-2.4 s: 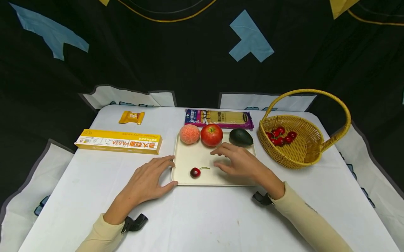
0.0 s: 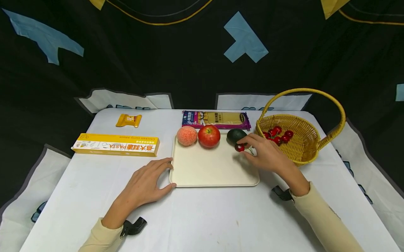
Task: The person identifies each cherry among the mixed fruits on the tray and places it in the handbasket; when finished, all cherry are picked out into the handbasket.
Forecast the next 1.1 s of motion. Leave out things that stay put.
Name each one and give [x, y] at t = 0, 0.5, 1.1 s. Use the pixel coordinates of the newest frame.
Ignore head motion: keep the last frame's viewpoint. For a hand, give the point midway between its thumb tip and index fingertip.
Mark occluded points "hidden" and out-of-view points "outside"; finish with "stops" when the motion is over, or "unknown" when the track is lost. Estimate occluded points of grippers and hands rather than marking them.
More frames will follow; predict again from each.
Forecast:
dark red cherry: [240, 148] [265, 139] [278, 143]
right hand: [235, 149] [259, 140] [271, 142]

